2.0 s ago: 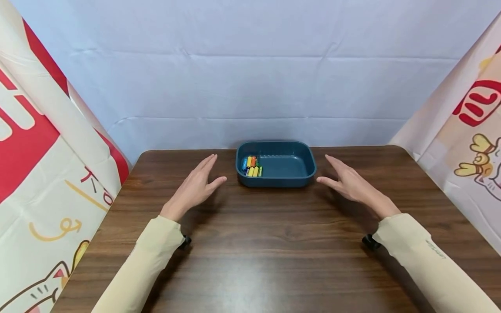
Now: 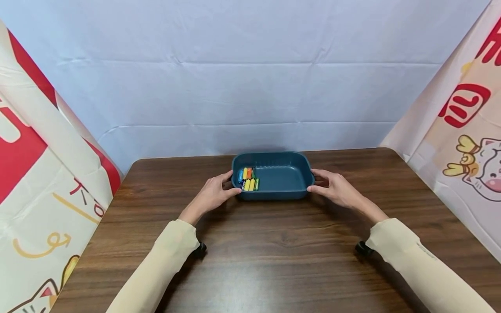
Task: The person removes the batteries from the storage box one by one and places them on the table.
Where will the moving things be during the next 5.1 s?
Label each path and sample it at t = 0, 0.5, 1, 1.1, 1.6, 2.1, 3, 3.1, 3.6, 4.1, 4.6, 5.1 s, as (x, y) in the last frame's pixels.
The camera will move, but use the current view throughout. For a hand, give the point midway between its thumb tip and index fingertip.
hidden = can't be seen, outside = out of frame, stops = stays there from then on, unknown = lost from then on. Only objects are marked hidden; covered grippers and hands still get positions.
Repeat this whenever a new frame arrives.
dark teal plastic storage box: (272, 177) (275, 183) (278, 191) (278, 192) (277, 199) (272, 206) (259, 212) (257, 213) (251, 215) stops
left hand: (243, 179) (244, 188) (246, 197) (246, 198) (243, 206) (237, 212) (223, 221) (220, 222) (214, 224) stops
right hand: (316, 178) (319, 186) (324, 194) (325, 196) (325, 205) (321, 212) (309, 218) (307, 218) (302, 222) (298, 218) (270, 208) (249, 216)

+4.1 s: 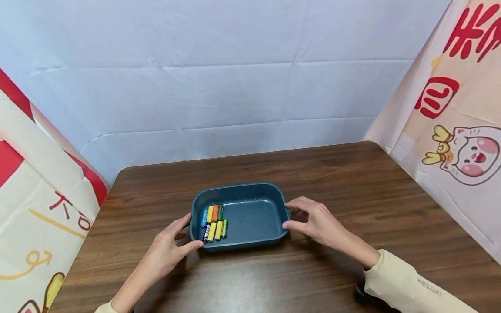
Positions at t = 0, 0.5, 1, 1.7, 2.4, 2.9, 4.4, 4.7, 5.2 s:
light green battery: (225, 229) (225, 229) (225, 229) (225, 229) (229, 232) (232, 233) (233, 216) (244, 207) (271, 190)
right hand: (288, 215) (260, 208) (239, 217) (231, 225) (229, 227) (228, 228) (240, 214) (251, 207) (278, 191)

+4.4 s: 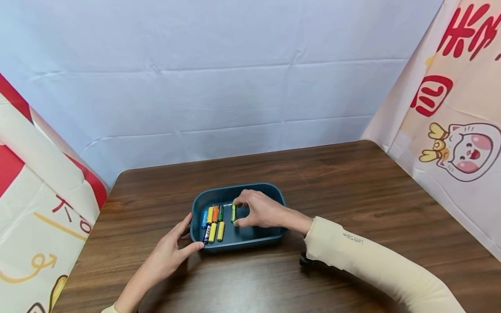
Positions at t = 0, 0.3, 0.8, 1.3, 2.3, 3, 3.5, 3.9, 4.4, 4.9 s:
light green battery: (233, 213) (245, 204) (272, 188) (291, 184) (293, 203) stops
right hand: (240, 214) (251, 206) (277, 191) (296, 188) (299, 203) (298, 202) (298, 202) (299, 201) (299, 201) (293, 188)

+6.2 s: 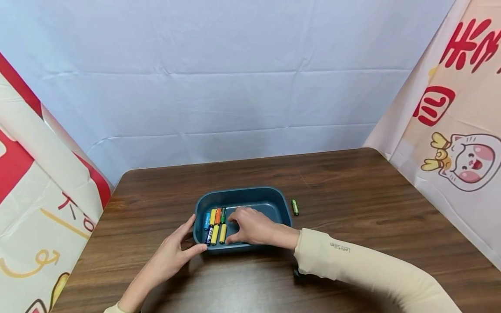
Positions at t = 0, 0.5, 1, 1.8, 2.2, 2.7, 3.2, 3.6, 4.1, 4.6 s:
yellow battery: (223, 233) (223, 233) (221, 233) (220, 233) (220, 234) (220, 233) (225, 230) (228, 229) (230, 227) (240, 216)
right hand: (232, 231) (230, 233) (228, 234) (226, 235) (225, 235) (224, 234) (228, 231) (232, 230) (234, 228) (246, 217)

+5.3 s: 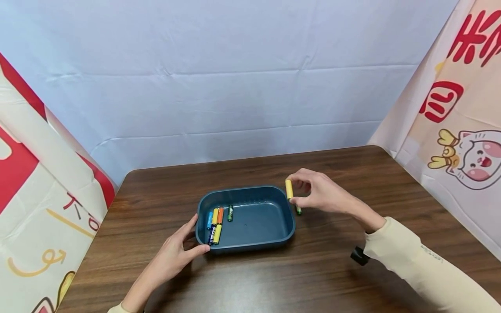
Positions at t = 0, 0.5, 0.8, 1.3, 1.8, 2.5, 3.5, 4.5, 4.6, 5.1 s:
yellow battery: (290, 189) (308, 191) (308, 200) (307, 205) (307, 205) (307, 206) (306, 205) hidden hidden (307, 205)
right hand: (295, 193) (313, 193) (314, 201) (312, 205) (312, 205) (312, 205) (312, 203) (260, 195) (255, 198) (242, 207)

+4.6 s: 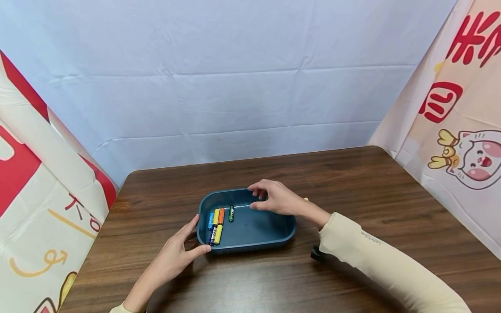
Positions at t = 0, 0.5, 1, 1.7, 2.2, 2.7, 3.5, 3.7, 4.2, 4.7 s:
dark green battery with white label: (232, 214) (232, 214) (232, 214) (231, 213) (229, 214) (228, 214) (230, 213) (233, 203) (264, 184) (306, 180)
right hand: (256, 198) (243, 208) (239, 210) (236, 213) (235, 214) (234, 214) (235, 212) (239, 204) (270, 186) (311, 184)

